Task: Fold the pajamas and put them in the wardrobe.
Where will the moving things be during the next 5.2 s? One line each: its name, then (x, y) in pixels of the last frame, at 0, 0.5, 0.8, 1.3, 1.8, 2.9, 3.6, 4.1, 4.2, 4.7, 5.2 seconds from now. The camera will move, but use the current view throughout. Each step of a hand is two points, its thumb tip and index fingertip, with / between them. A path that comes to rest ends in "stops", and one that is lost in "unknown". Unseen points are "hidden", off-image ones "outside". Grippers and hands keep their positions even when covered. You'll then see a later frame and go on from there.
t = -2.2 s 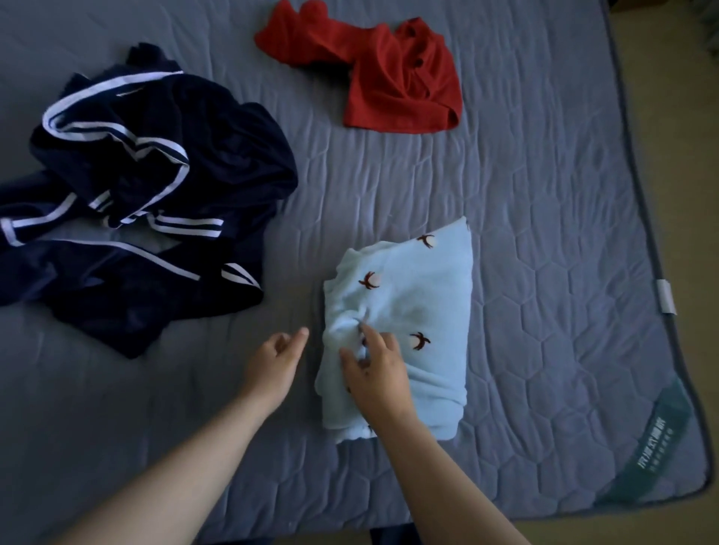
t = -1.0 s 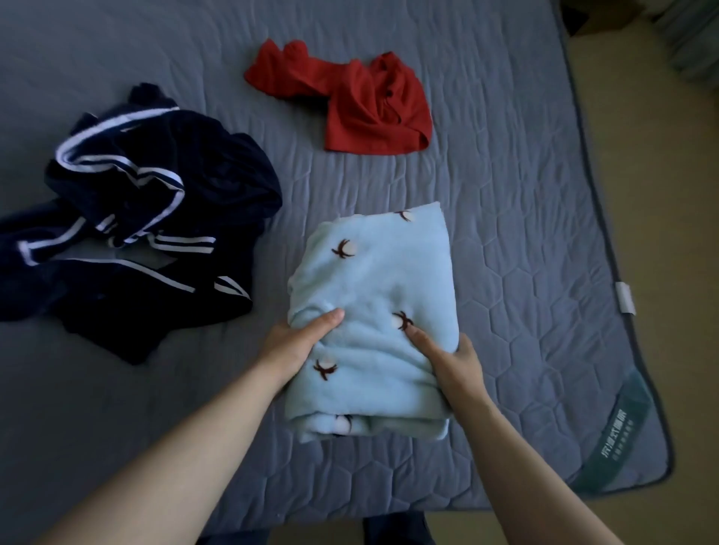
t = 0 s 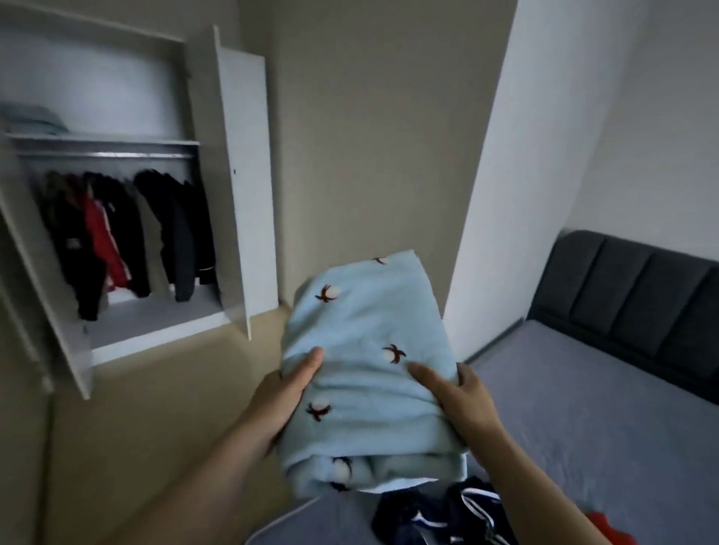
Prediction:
folded light blue patterned pajamas: (368, 373) (166, 234) (128, 188) (86, 154) (95, 135) (105, 118) (94, 107) (85, 110) stops
left hand: (324, 349)/(326, 373) (122, 226)/(145, 250) (83, 181)/(94, 198) (51, 146)/(63, 163) (70, 127)/(78, 142) (86, 112)/(93, 124) (72, 99)/(75, 104) (69, 102)/(63, 102) (76, 100)/(72, 96) (88, 110)/(87, 106) (88, 124)/(85, 107)
right hand: (410, 369)/(429, 371) (215, 233)/(244, 242) (172, 188)/(195, 199) (123, 152)/(144, 163) (126, 133)/(140, 143) (124, 116)/(134, 123) (111, 102)/(114, 110) (102, 108)/(102, 106) (101, 109)/(103, 104) (112, 106)/(112, 108) (107, 124)/(104, 112)

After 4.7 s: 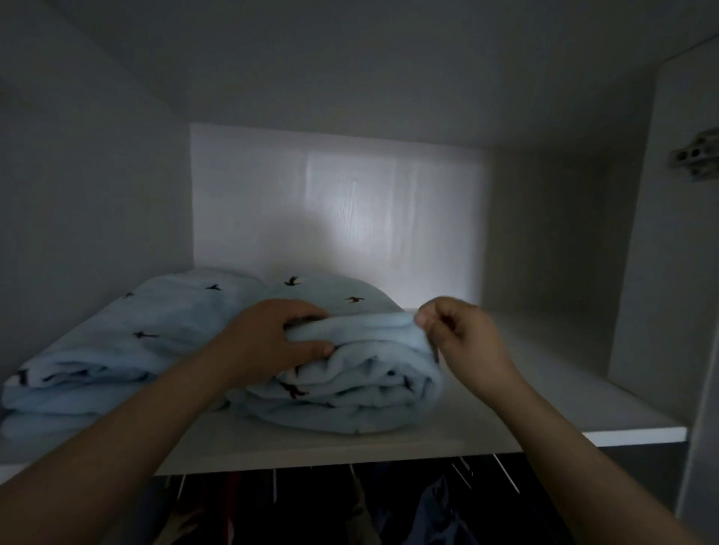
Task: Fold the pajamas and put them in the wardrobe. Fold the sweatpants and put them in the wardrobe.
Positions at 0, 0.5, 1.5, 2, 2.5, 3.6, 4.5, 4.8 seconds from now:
folded light blue patterned pajamas: (343, 351) (332, 353) (302, 310) (302, 306) (307, 304) (328, 352) hidden hidden
left hand: (338, 347)/(337, 324) (322, 421)/(330, 322) (291, 355)/(298, 294) (292, 344)/(287, 289) (294, 337)/(283, 287) outside unknown
right hand: (419, 315)/(420, 330) (386, 397)/(384, 338) (331, 342)/(338, 301) (338, 329)/(342, 294) (353, 319)/(351, 298) outside unknown

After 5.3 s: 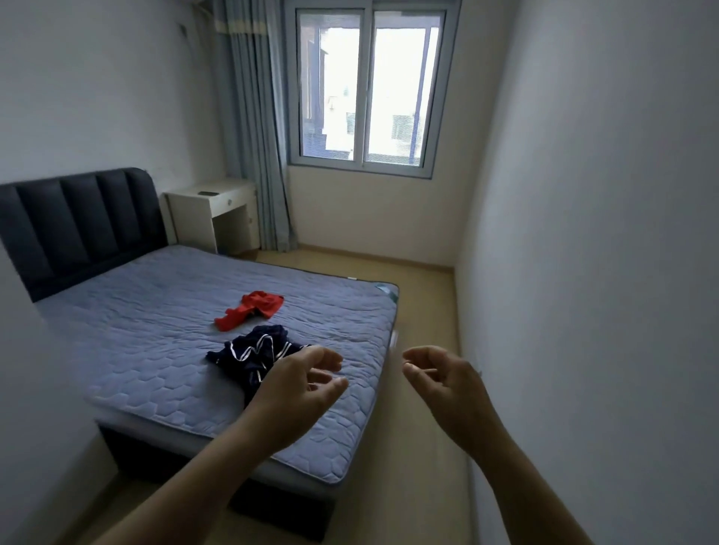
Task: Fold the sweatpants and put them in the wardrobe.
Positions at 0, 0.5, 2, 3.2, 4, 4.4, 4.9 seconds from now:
navy sweatpants with white side stripes: (256, 380) (256, 380) (256, 380) (256, 380) (256, 380) (288, 373) (302, 373)
left hand: (347, 380)/(346, 362) (387, 287)/(385, 280) (327, 242)/(325, 237) (303, 340)/(301, 341) (296, 403)/(293, 405) (290, 398)/(289, 403) (294, 386)/(287, 404)
right hand: (402, 365)/(402, 355) (422, 281)/(422, 276) (341, 227)/(338, 228) (300, 317)/(298, 321) (288, 390)/(280, 391) (288, 385)/(286, 388) (321, 380)/(323, 383)

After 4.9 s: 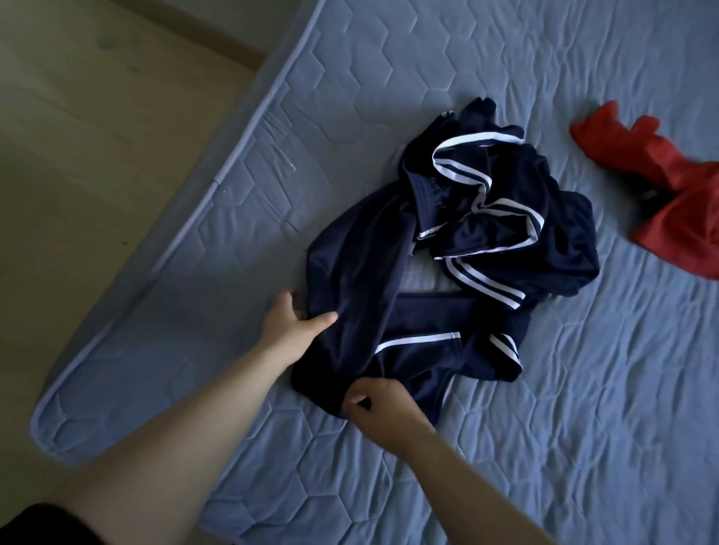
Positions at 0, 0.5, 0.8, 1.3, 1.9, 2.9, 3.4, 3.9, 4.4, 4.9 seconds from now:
navy sweatpants with white side stripes: (393, 337) (382, 351) (395, 330) (412, 383) (372, 355) (393, 362) (400, 369) (409, 367) (421, 377) (502, 413)
left hand: (335, 312)/(300, 296) (318, 327)/(322, 342) (368, 356)/(359, 382) (452, 313)/(436, 336) (386, 409)/(388, 399) (311, 371)/(295, 339) (380, 340)/(373, 306) (384, 351)/(389, 302) (376, 325)/(394, 319) (473, 285)/(515, 277)
right hand: (349, 401)/(344, 404) (383, 263)/(388, 269) (415, 253)/(407, 258) (440, 445)/(451, 454) (434, 318)/(441, 302) (470, 323)/(465, 331) (440, 346)/(427, 283) (467, 342)/(458, 339) (549, 408)/(536, 397) outside

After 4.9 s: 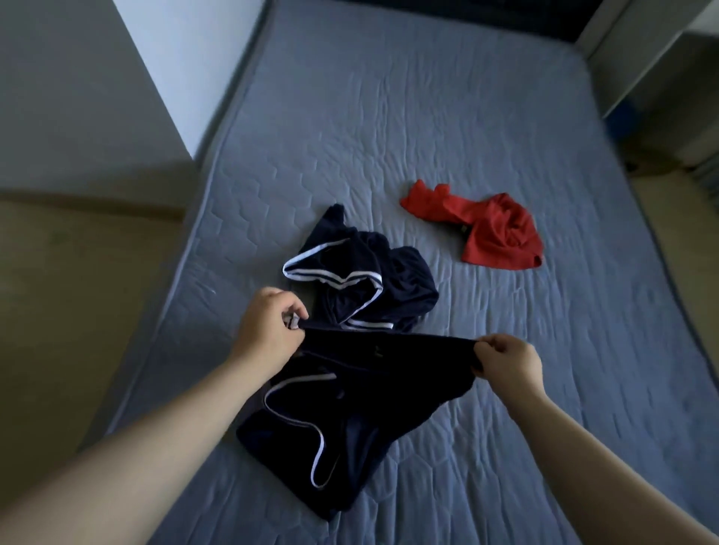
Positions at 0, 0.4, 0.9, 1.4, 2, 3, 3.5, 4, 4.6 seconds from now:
navy sweatpants with white side stripes: (354, 399) (526, 280) hidden hidden hidden hidden hidden hidden hidden
left hand: (290, 332)/(304, 322) outside unknown
right hand: (482, 346)/(470, 349) outside unknown

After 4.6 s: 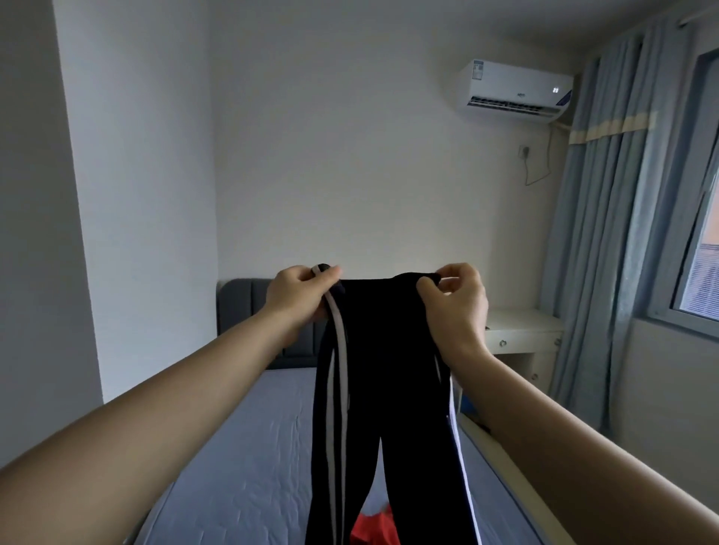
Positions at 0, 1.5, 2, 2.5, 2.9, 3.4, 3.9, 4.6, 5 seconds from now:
navy sweatpants with white side stripes: (388, 427) (349, 443) (348, 443) (335, 454) (308, 453) (316, 460) (299, 482) (286, 473) (276, 485)
left hand: (339, 268)/(334, 284) (334, 317)/(345, 293) (318, 313)/(324, 302) (308, 320)/(322, 299) (287, 317)/(297, 292) (287, 345)/(281, 332) (300, 321)/(289, 321) (278, 305)/(262, 300) (265, 313)/(251, 312)
right hand: (426, 280)/(438, 272) (350, 319)/(369, 314) (356, 304)/(369, 317) (346, 334)/(360, 302) (333, 331)/(355, 314) (332, 344)/(329, 345) (370, 392)/(371, 409) (335, 437)/(322, 482) (318, 452)/(315, 484)

